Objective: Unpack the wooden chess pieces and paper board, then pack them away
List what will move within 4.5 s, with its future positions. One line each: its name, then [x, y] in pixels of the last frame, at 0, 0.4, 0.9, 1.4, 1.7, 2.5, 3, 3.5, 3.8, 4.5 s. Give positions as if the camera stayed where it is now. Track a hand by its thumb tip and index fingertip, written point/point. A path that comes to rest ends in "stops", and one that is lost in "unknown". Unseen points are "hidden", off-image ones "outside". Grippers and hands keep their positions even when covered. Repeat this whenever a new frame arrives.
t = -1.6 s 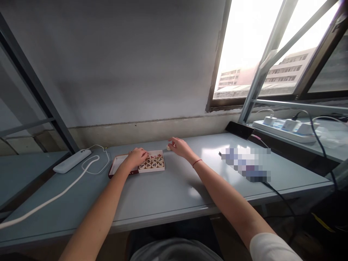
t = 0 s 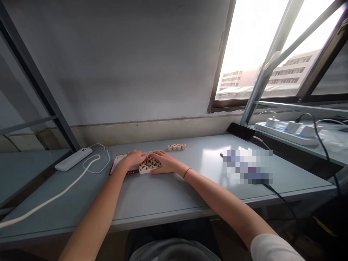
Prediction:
round wooden chess piece: hidden hidden [161, 155] [161, 145] [173, 154] stops
round wooden chess piece: hidden hidden [150, 147] [152, 144] [149, 144] [170, 148] [171, 150] [172, 151] hidden hidden
right hand: [152, 174]/[148, 157] [151, 173]/[148, 157] [154, 157]/[153, 150] [162, 147]/[164, 153] [171, 155]/[178, 157] [171, 149]/[178, 153] unknown

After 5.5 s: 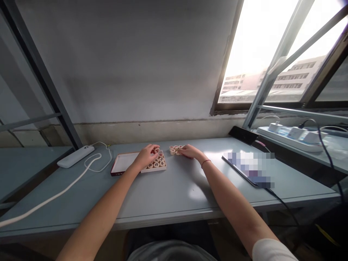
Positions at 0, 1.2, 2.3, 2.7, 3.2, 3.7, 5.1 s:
round wooden chess piece: [156, 150] [178, 150] hidden hidden hidden [177, 150] [177, 150]
round wooden chess piece: hidden hidden hidden [163, 155] [167, 146] [183, 153] hidden
round wooden chess piece: hidden hidden hidden [152, 153] [159, 147] [155, 148] [182, 150]
left hand: [158, 153]/[160, 148] [163, 154]/[163, 152] [156, 154]/[154, 159] [157, 153]/[155, 155] [159, 147]/[159, 148] [158, 151]/[158, 145] [158, 151]/[161, 149]
right hand: [178, 152]/[185, 154] [177, 151]/[183, 155] [170, 158]/[160, 153] [168, 157]/[160, 156] [169, 146]/[169, 150] [183, 153]/[188, 154] [182, 155]/[188, 156]

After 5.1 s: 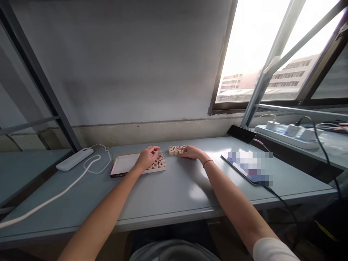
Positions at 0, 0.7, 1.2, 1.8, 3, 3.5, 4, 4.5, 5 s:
round wooden chess piece: hidden hidden [164, 153] [185, 144] [185, 153] [185, 153] hidden hidden hidden
round wooden chess piece: hidden hidden [159, 153] [155, 149] [185, 149] [185, 150] [186, 150] [186, 150] hidden
left hand: [156, 152]/[160, 150] [158, 155]/[160, 159] [161, 154]/[162, 154] [157, 151]/[158, 147] [162, 156]/[162, 148] [160, 155]/[160, 151] [145, 159]/[141, 164] [146, 163]/[146, 165] [159, 150]/[159, 149]
right hand: [181, 156]/[187, 157] [173, 156]/[164, 152] [168, 157]/[161, 155] [185, 144]/[185, 147] [187, 151]/[191, 153] [186, 156]/[193, 156] [169, 155]/[162, 154] [166, 159]/[160, 158] [160, 154]/[159, 156]

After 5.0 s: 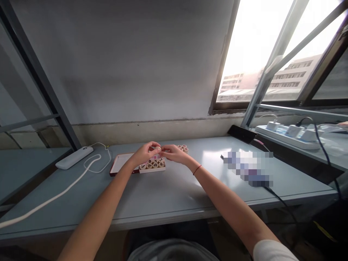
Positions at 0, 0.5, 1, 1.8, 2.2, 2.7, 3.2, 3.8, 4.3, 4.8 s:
round wooden chess piece: [161, 153] [176, 155] [172, 157] stops
round wooden chess piece: [157, 149] [153, 148] [162, 151] [174, 154] [173, 154] hidden hidden [172, 153] stops
round wooden chess piece: hidden hidden hidden hidden hidden hidden [163, 153] [177, 151] [177, 157] [177, 157]
round wooden chess piece: hidden hidden hidden hidden hidden hidden [147, 154] [151, 149] [170, 150] [179, 149]
left hand: [159, 149]/[159, 148] [156, 152]/[156, 146] [166, 155]/[166, 150] [162, 154]/[162, 151] [158, 152]/[158, 154] [150, 159]/[148, 165] [153, 156]/[151, 156] [155, 150]/[154, 148] [161, 157]/[161, 151] [161, 157]/[162, 154]
right hand: [160, 153]/[159, 155] [175, 155]/[180, 158] [166, 150]/[173, 155] [173, 160]/[181, 159] [175, 158]/[179, 160] [159, 173]/[160, 159] [160, 165]/[161, 152] [176, 151]/[180, 155] [168, 152]/[175, 157] [179, 150]/[185, 152]

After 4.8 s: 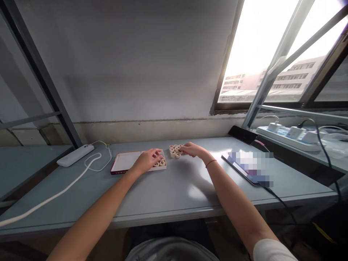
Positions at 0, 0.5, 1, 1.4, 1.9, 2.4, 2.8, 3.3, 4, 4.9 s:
round wooden chess piece: hidden hidden hidden hidden [164, 154] [173, 146] [184, 154] [184, 155] stops
round wooden chess piece: hidden hidden hidden hidden [155, 155] [156, 149] [153, 149] [161, 152] [184, 152] hidden
left hand: [162, 156]/[162, 153] [160, 155]/[160, 156] [158, 156]/[157, 160] [157, 156]/[156, 162] [159, 157]/[159, 156] [159, 151]/[160, 149] [157, 152]/[157, 147] [165, 159]/[163, 150] [163, 158]/[163, 151] [159, 155]/[156, 162]
right hand: [179, 149]/[186, 152] [176, 154]/[185, 157] [176, 158]/[181, 159] [162, 171]/[160, 157] [163, 167]/[161, 155] [173, 149]/[174, 151] [182, 155]/[189, 157] [165, 153]/[171, 158] [184, 154]/[190, 156] [171, 162]/[168, 154]

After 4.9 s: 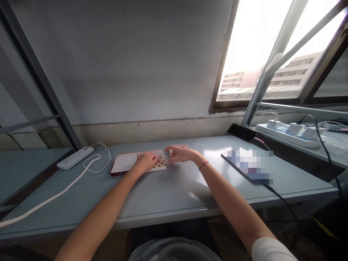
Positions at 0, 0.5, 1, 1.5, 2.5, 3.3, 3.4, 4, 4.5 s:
round wooden chess piece: hidden [165, 156] [177, 145] [187, 153] [187, 155] [187, 155] [187, 155] [187, 155] hidden
round wooden chess piece: hidden [160, 155] [158, 151] [158, 152] [189, 150] [187, 151] [187, 151] [187, 151] hidden
round wooden chess piece: hidden hidden hidden hidden hidden hidden [163, 163] [163, 158] [165, 148]
round wooden chess piece: hidden hidden hidden hidden hidden hidden hidden [144, 156] [155, 148]
left hand: [158, 156]/[156, 163] [163, 155]/[161, 157] [160, 152]/[160, 152] [160, 155]/[160, 149] [161, 157]/[162, 155] [148, 163]/[143, 167] [146, 162]/[142, 167] [147, 159]/[148, 156] [156, 148]/[156, 147]
right hand: [170, 162]/[167, 154] [165, 166]/[161, 158] [177, 146]/[181, 151] [184, 152]/[193, 154] [188, 153]/[194, 154] [161, 171]/[160, 158] [159, 172]/[161, 162] [161, 167]/[160, 155] [165, 150]/[169, 154]

